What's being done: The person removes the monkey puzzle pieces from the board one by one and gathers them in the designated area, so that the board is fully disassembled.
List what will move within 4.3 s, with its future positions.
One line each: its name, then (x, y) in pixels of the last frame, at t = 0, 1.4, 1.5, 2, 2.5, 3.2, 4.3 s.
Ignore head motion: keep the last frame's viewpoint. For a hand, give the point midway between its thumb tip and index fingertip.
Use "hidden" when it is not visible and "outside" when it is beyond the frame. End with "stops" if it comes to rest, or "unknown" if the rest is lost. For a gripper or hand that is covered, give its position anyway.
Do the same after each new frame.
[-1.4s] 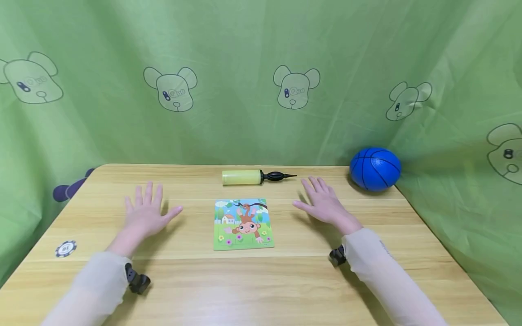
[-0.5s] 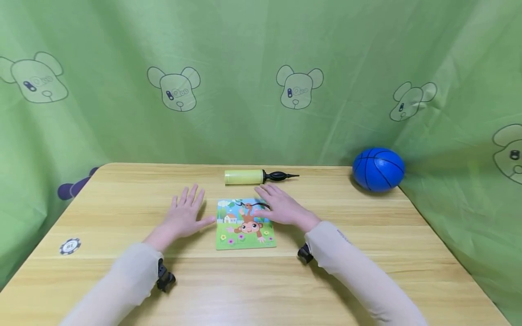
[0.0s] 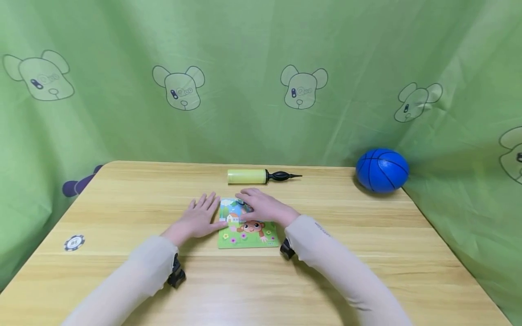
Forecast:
puzzle piece with tree and cloud: (228, 205) (230, 205) (230, 205) (230, 204) (234, 203) (269, 200) (290, 204)
right hand: (250, 204) (241, 209) (241, 208) (245, 204) (250, 198) (284, 192) (302, 197)

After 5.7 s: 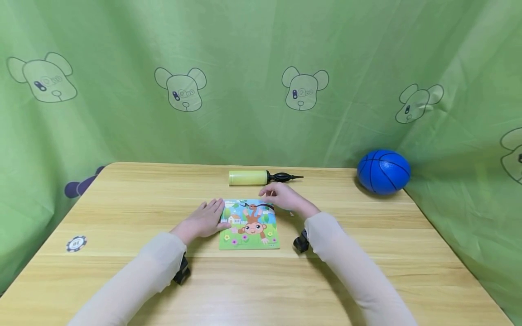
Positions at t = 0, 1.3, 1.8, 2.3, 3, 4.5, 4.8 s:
puzzle piece with monkey feet on branch: (249, 206) (245, 207) (247, 204) (251, 204) (284, 203) (321, 206) (321, 207)
right hand: (273, 197) (253, 209) (257, 204) (264, 200) (298, 198) (335, 201) (335, 200)

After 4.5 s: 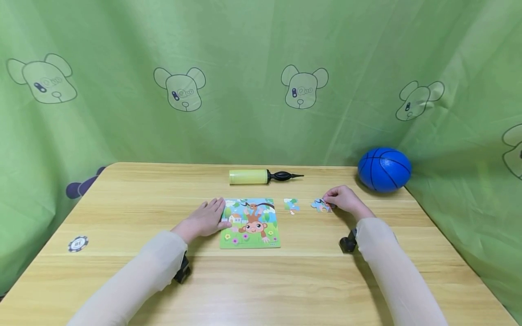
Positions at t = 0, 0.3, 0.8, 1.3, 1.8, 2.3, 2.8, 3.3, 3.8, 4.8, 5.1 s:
right hand: (335, 199) (335, 198) (319, 192) (287, 201) (272, 213) (273, 213) (272, 214) (273, 213) (272, 211) (274, 201) (284, 197)

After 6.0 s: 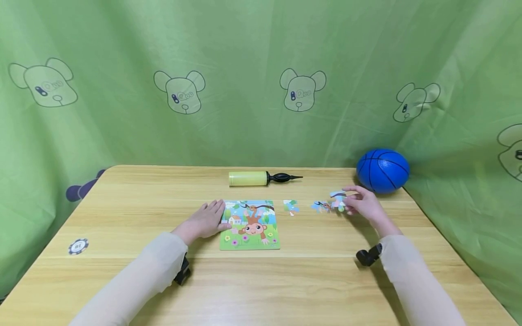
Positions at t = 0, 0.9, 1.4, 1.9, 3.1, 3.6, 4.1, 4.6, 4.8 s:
puzzle piece with branch and sky: (338, 199) (352, 207) (352, 207) hidden (353, 209) stops
right hand: (354, 194) (368, 203) (365, 199) (340, 192) (255, 217) (250, 220) stops

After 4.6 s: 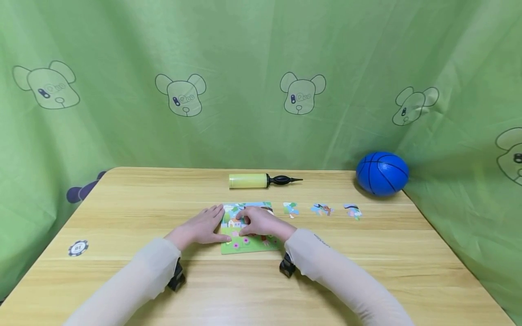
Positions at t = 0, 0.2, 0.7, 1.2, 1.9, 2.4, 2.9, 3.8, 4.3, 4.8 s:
puzzle piece with house and fence: (232, 225) (233, 224) (238, 222) (268, 219) (302, 232) (299, 233) stops
right hand: (250, 225) (251, 223) (256, 216) (285, 213) (316, 224) (314, 226) (311, 225) (268, 221) (261, 219) (261, 221)

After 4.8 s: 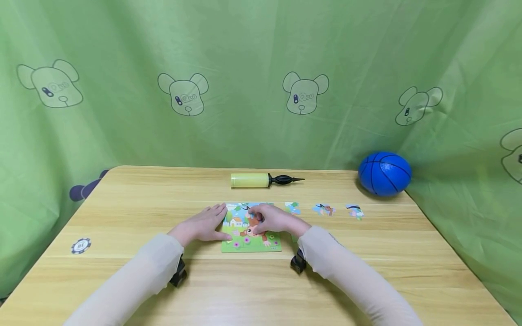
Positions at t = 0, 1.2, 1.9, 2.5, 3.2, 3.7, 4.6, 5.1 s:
puzzle piece with monkey face: (252, 225) (259, 220) (299, 223) (330, 232) (335, 235) stops
right hand: (262, 221) (274, 210) (315, 214) (345, 224) (348, 226) (339, 220) (287, 219) (272, 224)

